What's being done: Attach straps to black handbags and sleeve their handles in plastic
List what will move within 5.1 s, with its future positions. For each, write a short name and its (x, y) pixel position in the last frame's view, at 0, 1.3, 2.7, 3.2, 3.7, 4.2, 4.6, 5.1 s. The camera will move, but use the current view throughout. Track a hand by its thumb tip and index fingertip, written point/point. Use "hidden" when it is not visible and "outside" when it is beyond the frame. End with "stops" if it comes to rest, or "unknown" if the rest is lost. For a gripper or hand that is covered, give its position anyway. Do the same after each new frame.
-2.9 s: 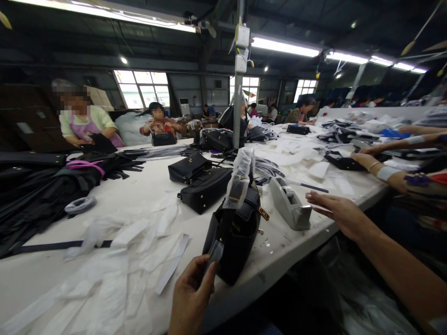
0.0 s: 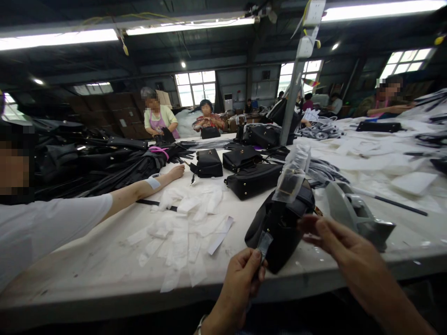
black handbag with plastic-sleeved handle: (283, 219) (281, 219) (293, 212) (296, 212) (294, 215) stops
small translucent plastic sleeve: hidden hidden (226, 230) (250, 250) (249, 242) (246, 249) (227, 270) (214, 306)
left hand: (261, 249)/(265, 266) (250, 251)/(256, 260) (229, 221)/(226, 219) (253, 244)/(243, 229) (258, 252)/(245, 226) (245, 230)/(245, 232) (232, 249)/(226, 252) (227, 287)/(220, 281)
right hand: (310, 220)/(298, 218) (299, 206)/(302, 202) (254, 248)/(249, 246) (251, 254)/(246, 244) (251, 257)/(245, 248) (249, 256)/(245, 251) (256, 254)/(248, 257) (256, 247)/(251, 243)

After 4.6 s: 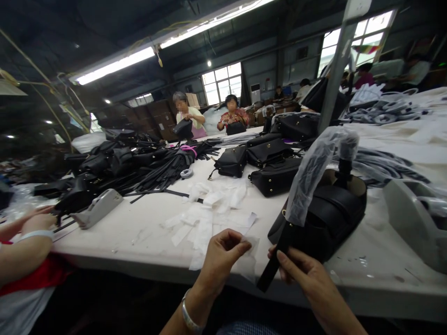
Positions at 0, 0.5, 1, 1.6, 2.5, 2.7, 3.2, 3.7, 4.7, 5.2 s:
black handbag with plastic-sleeved handle: (324, 214) (321, 215) (317, 215) (319, 214) (319, 212) (318, 214) (315, 216) (318, 214) (319, 220) (319, 223)
small translucent plastic sleeve: (245, 261) (233, 291) (231, 295) (266, 247) (283, 236) (283, 238) (288, 235) (278, 255) (286, 236) (286, 237)
left hand: (251, 243)/(245, 244) (246, 277)/(239, 270) (243, 273)/(238, 269) (268, 230)/(271, 235) (282, 232)/(282, 234) (280, 232)/(284, 233) (284, 250)/(295, 238) (265, 243)/(271, 245) (292, 244)/(285, 246) (292, 245)/(284, 248)
right hand: (277, 251)/(269, 253) (276, 244)/(271, 239) (271, 245)/(268, 239) (286, 237)/(276, 233) (289, 229)/(288, 242) (290, 228)/(288, 239) (293, 230)/(291, 250) (290, 232)/(291, 253) outside outside

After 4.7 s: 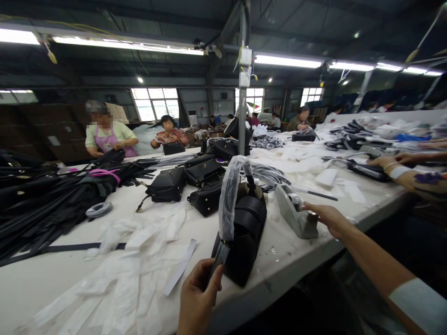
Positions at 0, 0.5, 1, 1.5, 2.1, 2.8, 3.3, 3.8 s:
black handbag with plastic-sleeved handle: (242, 231) (242, 233) (243, 230) (239, 228) (240, 227) (234, 231) stops
small translucent plastic sleeve: (220, 257) (220, 258) (219, 264) (215, 264) (219, 269) (221, 272) stops
left hand: (224, 265)/(221, 268) (224, 266)/(220, 270) (223, 267)/(221, 270) (216, 271)/(218, 274) (218, 272)/(224, 287) (218, 276)/(224, 293) (217, 274)/(225, 290) (223, 280)/(230, 296)
right hand: (303, 202)/(302, 210) (317, 220)/(315, 223) (259, 265)/(256, 270) (220, 261)/(223, 277) (220, 269)/(216, 271) (218, 284)/(210, 273) (231, 284)/(225, 274) (244, 228)/(244, 220)

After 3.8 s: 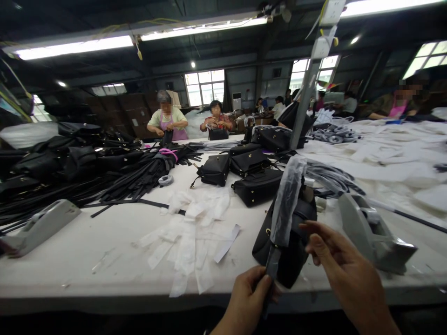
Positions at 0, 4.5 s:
black handbag with gold clasp: (257, 187) (294, 238)
left hand: (275, 274)/(278, 290) (295, 228)/(300, 210)
right hand: (307, 236)/(304, 226) (322, 252)/(317, 239)

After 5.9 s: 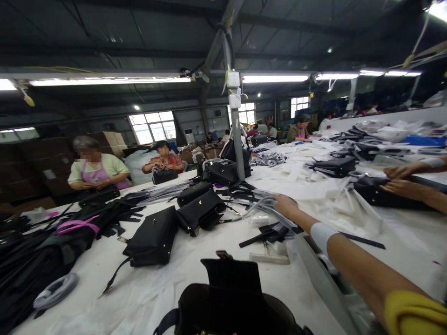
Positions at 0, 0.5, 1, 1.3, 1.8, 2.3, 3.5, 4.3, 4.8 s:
black strap in plastic sleeve: (269, 207) (268, 203) (234, 176) (282, 291) hidden hidden hidden hidden hidden
right hand: (271, 204)/(271, 199) (266, 199)/(267, 197) (258, 155)/(250, 149) (326, 276)/(274, 238) unknown

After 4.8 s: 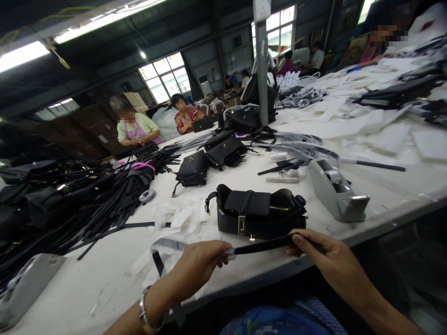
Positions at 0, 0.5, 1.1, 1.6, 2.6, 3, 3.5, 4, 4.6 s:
black handbag with gold clasp: (260, 214) (260, 214) (256, 224) (252, 224) (248, 227) (249, 228) (248, 229) (247, 232) (246, 232)
black strap in plastic sleeve: (178, 246) (207, 223) (219, 217) (224, 217) (225, 219) (228, 221) stops
left hand: (224, 252)/(234, 254) (275, 205)/(276, 210) (297, 196)/(280, 204) (295, 206)/(282, 209) (288, 207)/(272, 212) (292, 210)/(276, 213) (286, 211)/(272, 216) (289, 213)/(273, 220) (281, 213)/(267, 217)
right hand: (291, 238)/(284, 235) (314, 201)/(305, 191) (290, 205)/(291, 198) (285, 210)/(287, 203) (285, 217)/(285, 208) (286, 217)/(287, 210) (285, 220)/(285, 211) (281, 222)/(282, 213) (278, 221)/(281, 213)

